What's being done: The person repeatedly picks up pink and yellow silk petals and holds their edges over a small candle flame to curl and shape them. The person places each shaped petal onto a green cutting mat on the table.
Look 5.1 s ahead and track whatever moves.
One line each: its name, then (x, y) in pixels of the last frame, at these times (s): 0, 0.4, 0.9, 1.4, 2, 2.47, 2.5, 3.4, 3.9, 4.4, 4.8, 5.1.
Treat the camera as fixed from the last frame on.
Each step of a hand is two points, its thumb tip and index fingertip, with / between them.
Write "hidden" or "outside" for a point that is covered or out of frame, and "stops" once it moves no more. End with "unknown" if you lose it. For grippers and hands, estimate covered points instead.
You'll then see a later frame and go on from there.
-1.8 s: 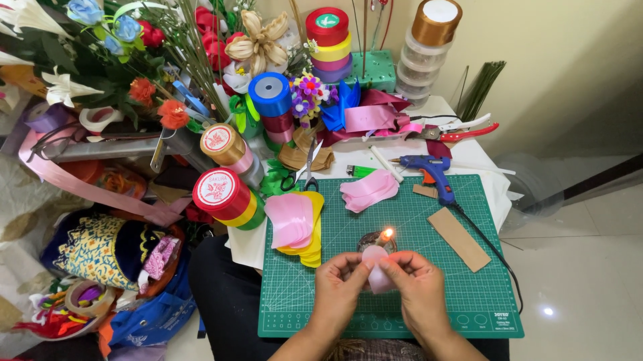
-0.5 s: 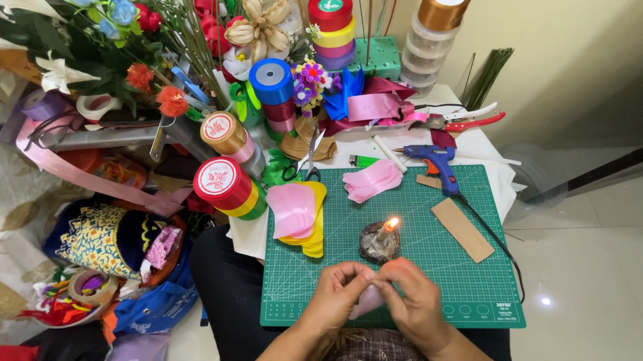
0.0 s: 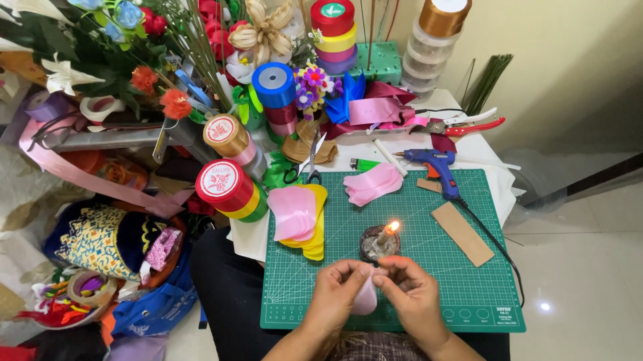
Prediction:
pink silk petal: (366, 294) (371, 281) (385, 275) (390, 267) (387, 265) (383, 262) (384, 261) (395, 263) (391, 275) (385, 288) (379, 277) (387, 268)
left hand: (370, 265)/(376, 270) (377, 268)/(377, 267) (389, 253)/(392, 259) (392, 244)/(395, 253) (387, 238)/(389, 249) (381, 238)/(384, 245) (381, 238)/(384, 246) (394, 244)/(395, 246) (392, 254)/(392, 257) (385, 264)/(389, 269) (380, 254)/(383, 257) (388, 257)/(391, 258)
right hand: (377, 280)/(380, 263) (391, 268)/(388, 257) (399, 264)/(390, 270) (405, 255)/(398, 264) (401, 249)/(394, 258) (398, 245)/(391, 256) (398, 245)/(391, 256) (411, 248)/(406, 253) (400, 256)/(397, 253) (395, 272)/(393, 272) (388, 264)/(385, 260) (400, 256)/(394, 258)

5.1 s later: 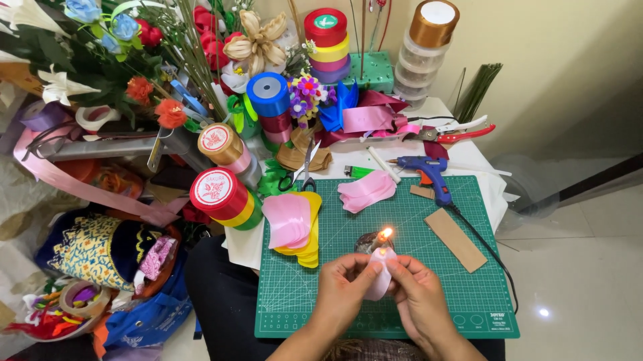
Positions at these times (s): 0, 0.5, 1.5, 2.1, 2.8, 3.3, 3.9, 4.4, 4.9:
pink silk petal: (379, 275) (380, 275) (381, 274) (385, 277) (386, 275) (382, 288) (380, 292) (369, 311) (377, 289)
left hand: (379, 264)/(382, 264) (379, 258)/(382, 250) (380, 256)/(381, 249) (383, 262)/(383, 256) (382, 265)/(382, 256) (380, 267)/(384, 270) (379, 270)/(383, 273) (375, 313)/(374, 313) (382, 288)/(379, 282)
right hand: (391, 262)/(386, 264) (392, 255)/(386, 253) (391, 252)/(386, 252) (393, 249)/(401, 265) (392, 247)/(402, 264) (390, 269)/(388, 268) (387, 272)/(385, 275) (387, 287)/(394, 259) (386, 302)/(382, 278)

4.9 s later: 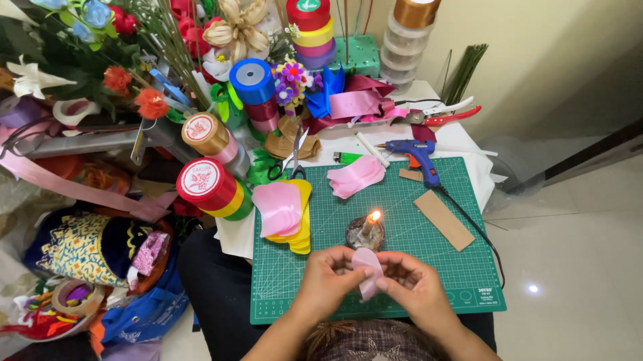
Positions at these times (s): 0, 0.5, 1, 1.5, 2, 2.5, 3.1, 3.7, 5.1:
pink silk petal: (368, 272) (367, 252) (369, 248) (368, 246) (372, 249) (377, 249) (385, 248) (386, 243) (364, 255)
left hand: (372, 270)/(369, 264) (364, 244)/(362, 241) (362, 240)/(365, 244) (361, 239)/(364, 240) (367, 242)/(368, 247) (374, 243)/(373, 250) (381, 241)/(381, 244) (383, 242)/(383, 244) (365, 247)/(364, 250)
right hand: (376, 283)/(372, 260) (372, 241)/(369, 244) (371, 234)/(369, 240) (370, 232)/(369, 238) (375, 237)/(374, 241) (383, 238)/(382, 241) (390, 237)/(390, 240) (394, 230)/(392, 231) (372, 248)/(369, 241)

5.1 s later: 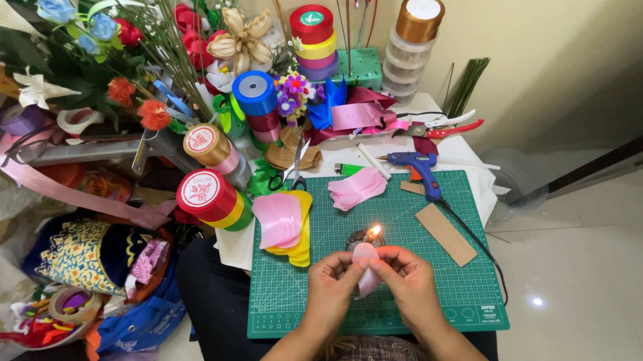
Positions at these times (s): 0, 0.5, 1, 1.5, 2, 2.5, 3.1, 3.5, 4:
pink silk petal: (366, 269) (363, 285) (361, 294) (356, 300) (359, 284) (341, 285) (358, 159) (367, 179) hidden
left hand: (366, 261)/(365, 264) (364, 269)/(365, 275) (362, 270)/(365, 277) (362, 275)/(364, 281) (364, 286)/(364, 275) (341, 283)/(344, 283) (349, 158)/(349, 157) (363, 192)/(356, 190) (271, 198)/(286, 182)
right hand: (374, 262)/(371, 255) (370, 269)/(366, 266) (366, 277)/(364, 278) (368, 286)/(366, 284) (365, 278)/(367, 278) (364, 282)/(363, 274) (377, 294)/(373, 293) stops

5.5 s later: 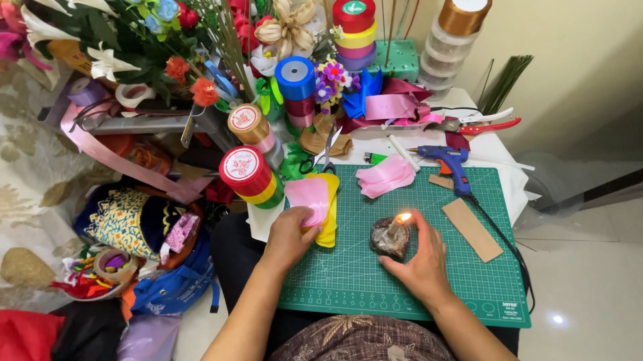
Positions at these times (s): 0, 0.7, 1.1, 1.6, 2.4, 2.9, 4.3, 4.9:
stack of pink silk petals: (307, 201) (306, 195) (304, 181) (384, 281) (392, 269) (396, 279) stops
pink silk petal: hidden hidden hidden hidden hidden (393, 259) (385, 277) (391, 251)
small lit candle in dark holder: (390, 238) (384, 216) (400, 187) stops
left hand: (319, 228)/(311, 213) (313, 227)/(311, 213) (299, 209)/(300, 197) (359, 297)/(365, 293) (371, 281)/(377, 274) (398, 300)/(374, 250) (383, 261)/(386, 256) (394, 232)/(395, 234)
right hand: (381, 259)/(413, 211) (378, 247)/(406, 203) (385, 247)/(415, 211) (397, 268)/(377, 261) (399, 250)/(402, 252) (422, 262)/(423, 256) (396, 277)/(399, 269) (401, 243)/(400, 244)

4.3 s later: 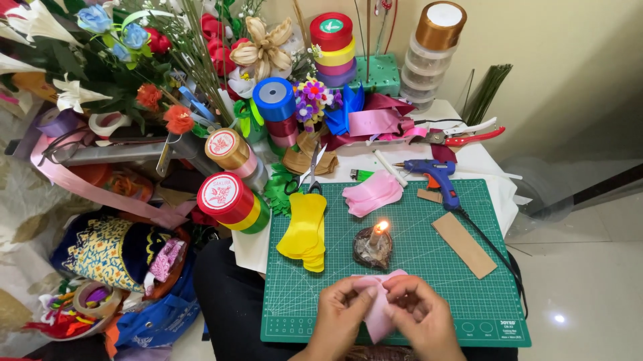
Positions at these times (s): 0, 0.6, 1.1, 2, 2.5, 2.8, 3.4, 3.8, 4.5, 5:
pink silk petal: (377, 308) (382, 279) (382, 269) (381, 267) (380, 268) (380, 269) (379, 269) (379, 268) (380, 267) (384, 282)
left hand: (374, 291)/(376, 285) (384, 259)/(385, 260) (389, 246)/(386, 256) (387, 243)/(383, 254) (384, 245)/(383, 255) (381, 247)/(380, 256) (374, 248)/(375, 256) (371, 249)/(373, 257) (371, 251)/(371, 261) (381, 266)/(381, 272)
right hand: (389, 307)/(391, 298) (392, 270)/(391, 270) (396, 261)/(395, 264) (393, 256)/(394, 260) (392, 257)/(393, 260) (392, 256)/(392, 260) (388, 252)/(389, 256) (385, 247)/(385, 250) (386, 244)/(387, 249) (389, 259)/(387, 254)

